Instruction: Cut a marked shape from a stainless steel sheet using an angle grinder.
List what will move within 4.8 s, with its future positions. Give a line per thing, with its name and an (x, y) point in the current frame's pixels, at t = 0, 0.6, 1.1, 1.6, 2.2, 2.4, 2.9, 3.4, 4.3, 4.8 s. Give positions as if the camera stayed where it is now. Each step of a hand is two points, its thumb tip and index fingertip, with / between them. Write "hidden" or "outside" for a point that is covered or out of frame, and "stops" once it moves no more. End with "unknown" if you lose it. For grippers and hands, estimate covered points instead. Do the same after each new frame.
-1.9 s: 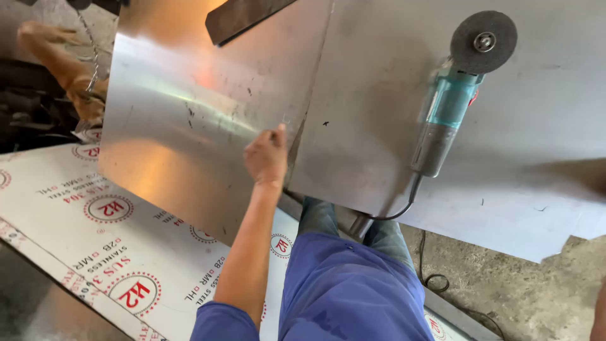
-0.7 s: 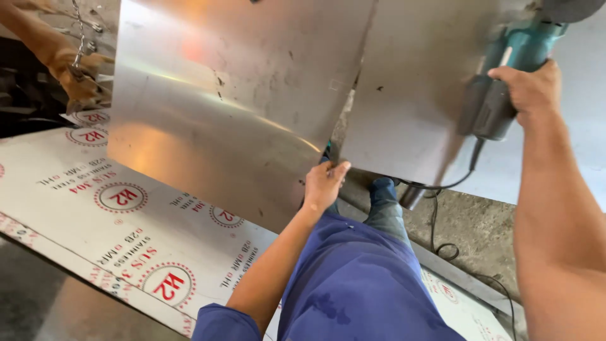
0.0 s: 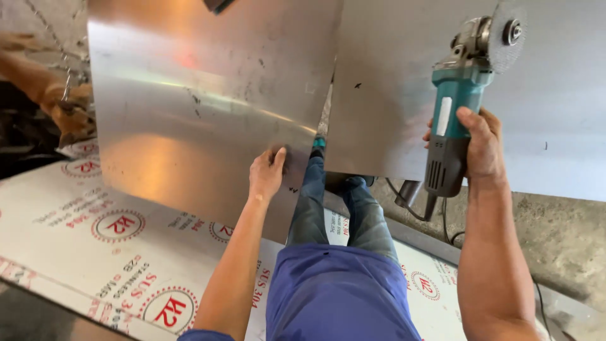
teal corded angle grinder: (460, 106) (413, 183) (379, 230) (377, 275) (389, 264) (384, 264) (379, 269) (370, 251) (376, 221) (374, 216)
left hand: (284, 147)/(279, 158) (341, 227)/(338, 201) (344, 288)/(354, 269) (324, 302)/(334, 263) (294, 269)/(289, 265) (299, 268)/(298, 265) (295, 202)/(284, 201) (334, 149)/(325, 160) (328, 142)/(321, 153) (329, 142)/(323, 153)
right hand: (465, 110)/(447, 108) (407, 197)/(432, 176) (416, 243)/(387, 211) (425, 261)/(391, 232) (380, 254)/(386, 245) (377, 255)/(383, 246) (376, 260)/(385, 250) (360, 247)/(378, 242) (364, 217)/(387, 211) (365, 214)/(388, 210)

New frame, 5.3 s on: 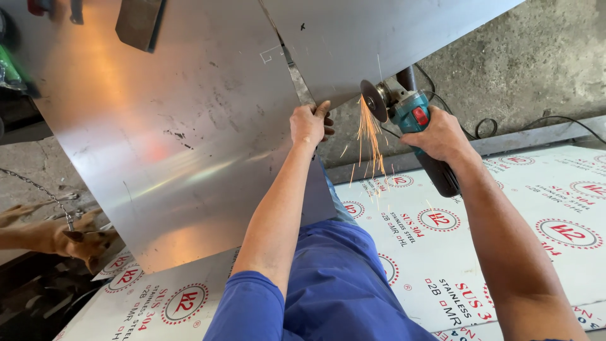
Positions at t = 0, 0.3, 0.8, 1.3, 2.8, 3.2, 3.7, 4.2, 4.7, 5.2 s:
teal corded angle grinder: (417, 123) (416, 118) (411, 112) (415, 120) (420, 124) (407, 108) (404, 102) (401, 104) stops
right hand: (404, 141)/(420, 123) (403, 137)/(422, 121) (400, 132)/(416, 120) (402, 137)/(418, 124) (410, 142)/(423, 130) (396, 127)/(409, 119) (394, 121)/(406, 111) stops

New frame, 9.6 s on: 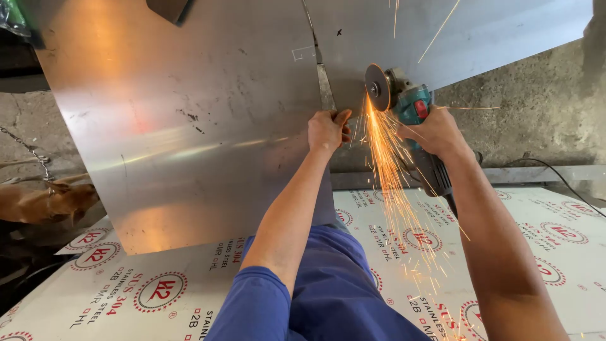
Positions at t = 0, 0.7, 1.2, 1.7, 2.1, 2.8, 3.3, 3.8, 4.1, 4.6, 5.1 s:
teal corded angle grinder: (416, 116) (415, 115) (417, 114) (417, 115) (423, 119) (434, 117) (449, 118) (481, 97) (507, 86) (486, 125) (478, 125)
left hand: (350, 110)/(348, 122) (351, 110)/(348, 122) (351, 110)/(348, 121) (351, 110)/(349, 119) (351, 110)/(347, 122) (352, 111)/(349, 124) (353, 117)/(350, 130) (354, 130)/(352, 141) (361, 129)/(358, 139) (368, 136)/(363, 144) (376, 138)/(370, 142)
right hand: (401, 133)/(414, 128) (402, 134)/(414, 126) (402, 132)/(416, 126) (403, 132)/(415, 127) (410, 136)/(420, 127) (418, 136)/(427, 125) (432, 133)/(442, 122) (469, 110)/(467, 95) (495, 102)/(491, 84) (474, 140)/(479, 123) (474, 146)/(486, 124)

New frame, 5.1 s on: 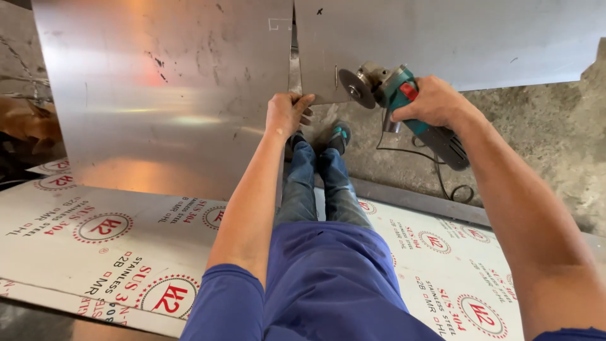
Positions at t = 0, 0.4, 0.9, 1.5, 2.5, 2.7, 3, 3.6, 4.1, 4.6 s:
teal corded angle grinder: (404, 100) (403, 96) (404, 93) (404, 92) (403, 90) stops
right hand: (397, 118)/(414, 103) (396, 116)/(411, 100) (397, 114)/(412, 98) (398, 114)/(413, 97) (397, 112)/(412, 94) (395, 111)/(411, 94) (392, 109)/(407, 92) (394, 110)/(408, 95) (391, 111)/(403, 98) (390, 110)/(407, 96)

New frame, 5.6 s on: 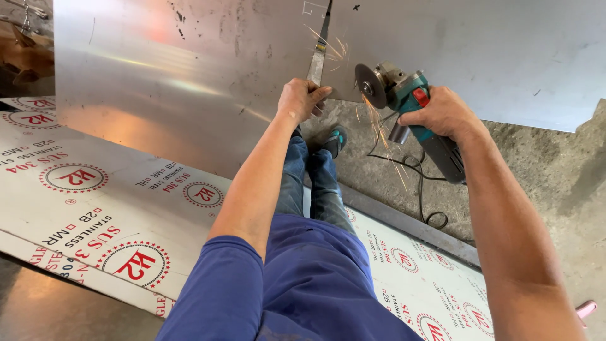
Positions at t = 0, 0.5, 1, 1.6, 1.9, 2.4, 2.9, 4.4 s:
teal corded angle grinder: (415, 105) (414, 105) (414, 105) (411, 103) (413, 103) (413, 105) (415, 106) (430, 109)

